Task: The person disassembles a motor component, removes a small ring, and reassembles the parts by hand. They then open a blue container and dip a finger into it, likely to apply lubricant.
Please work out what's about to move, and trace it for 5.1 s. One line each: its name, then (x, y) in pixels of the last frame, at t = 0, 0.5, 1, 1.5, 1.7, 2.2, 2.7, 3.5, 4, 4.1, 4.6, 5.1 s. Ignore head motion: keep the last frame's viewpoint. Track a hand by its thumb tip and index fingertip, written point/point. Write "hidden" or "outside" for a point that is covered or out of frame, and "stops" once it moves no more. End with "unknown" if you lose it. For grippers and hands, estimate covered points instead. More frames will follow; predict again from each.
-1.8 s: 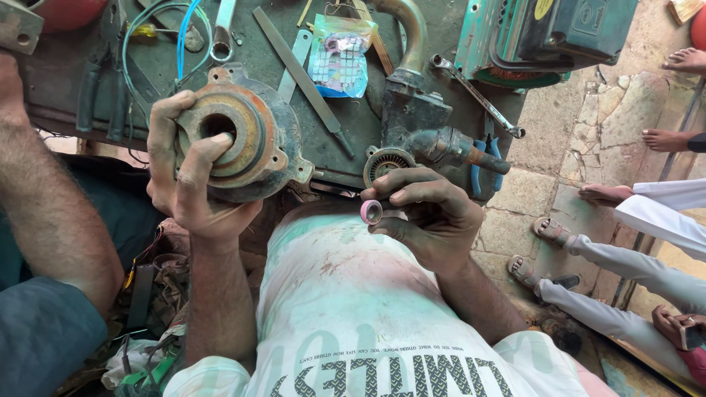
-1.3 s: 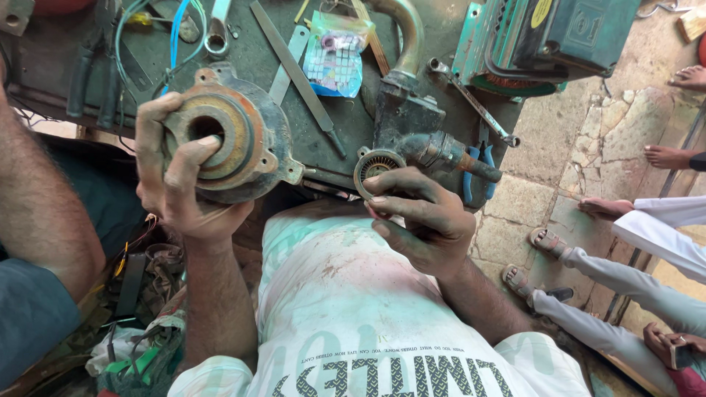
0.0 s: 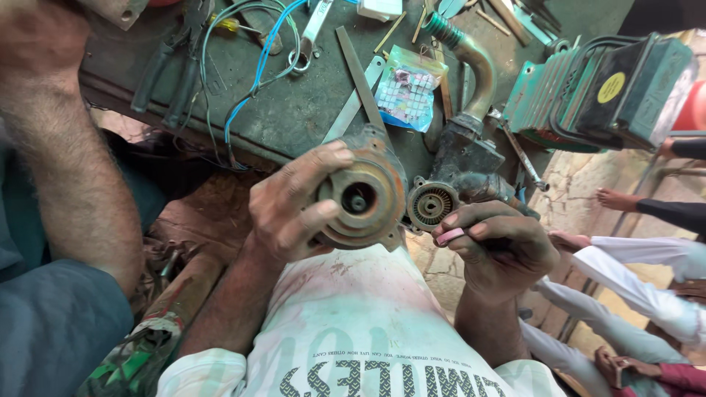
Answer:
round rusty pump housing with long bolts: (359, 195) (381, 199) (360, 185) (353, 180) (363, 180) (367, 175) (376, 150) (362, 95) (358, 61) (366, 49) (385, 99) (447, 152)
small pink seal ring: (450, 236) (412, 202) (365, 192) (356, 188) hidden hidden hidden hidden hidden hidden hidden hidden
silver motor rotor with shaft: hidden hidden hidden hidden hidden hidden hidden hidden hidden hidden (400, 171) (436, 211)
left hand: (366, 214)/(334, 194) (381, 216)/(365, 204) (362, 195)/(347, 174) (361, 196)/(326, 178) (366, 203)/(346, 188) (370, 195)/(367, 197) (377, 159)/(374, 160) (393, 139)/(364, 75) (385, 91)/(339, 22) (388, 77)/(345, 13) (403, 114)/(378, 76) (459, 165)/(434, 124)
right hand: (454, 241)/(475, 223) (417, 197)/(424, 178) (377, 188)/(369, 166) (370, 257)/(378, 184) (375, 256)/(379, 201) (381, 245)/(384, 183) (399, 219)/(398, 113) (416, 133)/(407, 111) (373, 171)/(378, 95) (363, 174)/(380, 92) (391, 197)/(404, 146) (433, 240)/(436, 188)

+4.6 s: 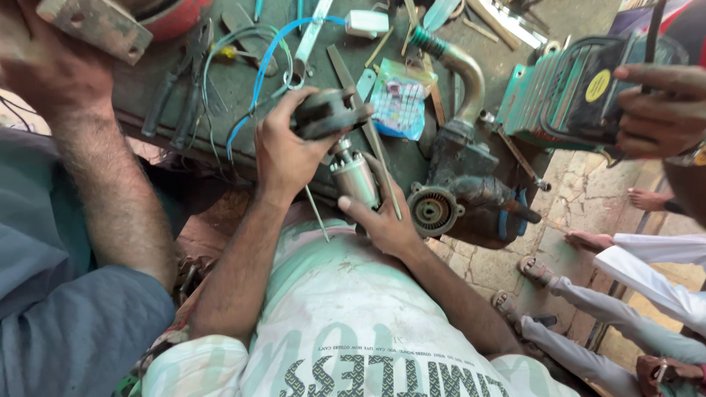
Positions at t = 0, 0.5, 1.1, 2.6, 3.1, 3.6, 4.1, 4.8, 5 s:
round rusty pump housing with long bolts: (329, 115) (397, 160) (359, 226) (365, 227) (316, 240) (335, 231) (388, 238) (396, 236) (398, 239)
silver motor rotor with shaft: (354, 179) (400, 221) (349, 286) (467, 334) (423, 225) (423, 196) (418, 213) (403, 195) (403, 195)
left hand: (348, 127)/(320, 94) (410, 172)/(383, 134) (353, 226)/(346, 210) (387, 216)/(361, 199) (326, 235)/(305, 214) (353, 232)/(325, 209) (390, 233)/(397, 230) (415, 253)/(421, 251) (411, 251)/(420, 259)
right hand: (343, 204)/(359, 155) (389, 242)/(396, 193) (334, 299)/(348, 261) (440, 337)/(474, 300) (412, 238)/(441, 200) (413, 215)/(448, 184) (417, 226)/(440, 198) (412, 237)/(415, 212) (434, 294)/(456, 247)

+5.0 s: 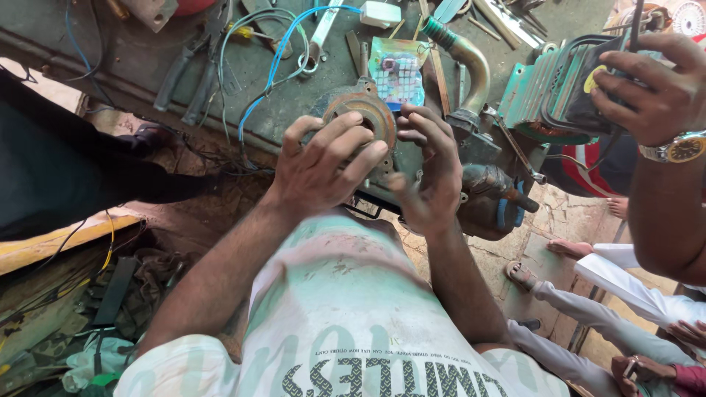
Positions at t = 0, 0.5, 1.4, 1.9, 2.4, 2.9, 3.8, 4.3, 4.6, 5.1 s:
left hand: (374, 154)/(380, 144) (374, 180)/(323, 103) (373, 179)/(326, 121) (374, 179)/(328, 122) (369, 173)/(328, 116) (352, 123)/(339, 43) (350, 102)/(353, 52) (334, 95)/(319, 39) (334, 95)/(311, 42) (332, 94)/(319, 50)
right hand: (393, 178)/(419, 120) (362, 180)/(373, 123) (371, 190)/(367, 139) (365, 188)/(355, 132) (365, 187)/(353, 129) (375, 176)/(366, 130) (381, 162)/(373, 110) (365, 135)/(331, 55) (370, 134)/(341, 94) (377, 126)/(343, 100)

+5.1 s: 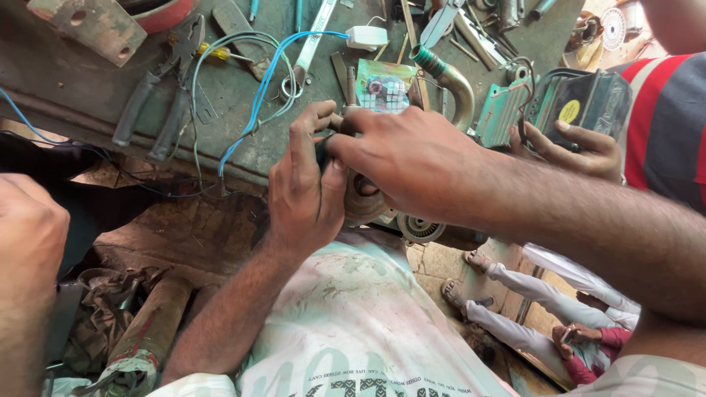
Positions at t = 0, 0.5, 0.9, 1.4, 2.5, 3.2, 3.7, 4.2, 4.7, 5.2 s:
round rusty pump housing with long bolts: (360, 193) (356, 167) (352, 172) (353, 172) (350, 173) (340, 180) (347, 171) (339, 167) (331, 176) (322, 175)
left hand: (341, 154)/(324, 106) (336, 170)/(327, 117) (338, 168)/(327, 125) (339, 165)/(326, 125) (350, 172)/(345, 110) (344, 176)/(337, 114) (342, 173)/(337, 115) (347, 179)/(342, 105) (325, 167)/(322, 118) (322, 180)/(327, 102)
right hand: (381, 177)/(346, 152) (392, 229)/(376, 182) (375, 242)/(366, 191) (374, 243)/(366, 195) (381, 223)/(361, 196) (373, 204)/(361, 186) (391, 197)/(356, 189) (370, 207)/(388, 146) (333, 221)/(367, 142) (325, 218)/(359, 142)

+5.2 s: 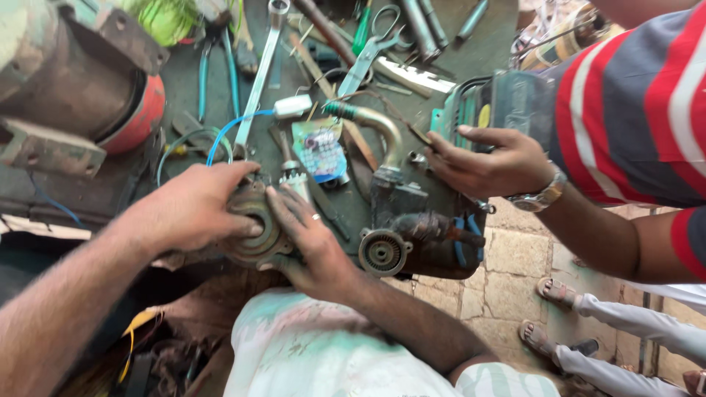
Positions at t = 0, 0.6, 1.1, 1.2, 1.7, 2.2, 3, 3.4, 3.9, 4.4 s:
round rusty pump housing with long bolts: (254, 226) (252, 220) (249, 229) (248, 230) (260, 212) (251, 214) (251, 217) (249, 226) (245, 216) (256, 218)
left hand: (257, 230)/(258, 162) (257, 225)/(252, 160) (246, 221)/(267, 174) (247, 225)/(273, 167) (254, 266)/(223, 201) (255, 259)/(233, 212) (261, 265)/(213, 213) (266, 273)/(243, 213) (250, 242)/(239, 214) (256, 247)/(249, 217)
right hand: (267, 266)/(271, 190) (264, 264)/(270, 190) (262, 265)/(270, 189) (262, 264)/(270, 188) (297, 258)/(283, 181) (289, 260)/(245, 213) (287, 265)/(243, 216) (282, 270)/(237, 219) (268, 245)/(251, 213) (264, 248)/(256, 218)

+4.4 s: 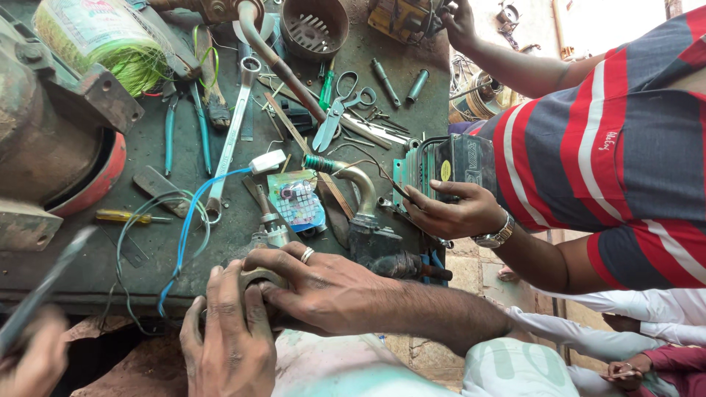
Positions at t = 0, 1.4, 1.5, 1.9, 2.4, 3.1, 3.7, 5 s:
round rusty pump housing with long bolts: (260, 287) (270, 287) (274, 287) (283, 297) (263, 278) (264, 279) (264, 282) (258, 274)
left hand: (257, 315)/(248, 285) (266, 287)/(250, 218) (262, 282)/(258, 231) (269, 269)/(275, 239) (267, 332)/(260, 288) (282, 341)/(263, 292) (280, 345)/(255, 308) (247, 313)/(248, 282)
right hand: (277, 317)/(267, 288) (323, 289)/(314, 264) (323, 289)/(315, 264) (326, 288)/(318, 261) (327, 273)/(319, 248) (323, 282)/(317, 253) (322, 285)/(316, 257) (286, 326)/(275, 299)

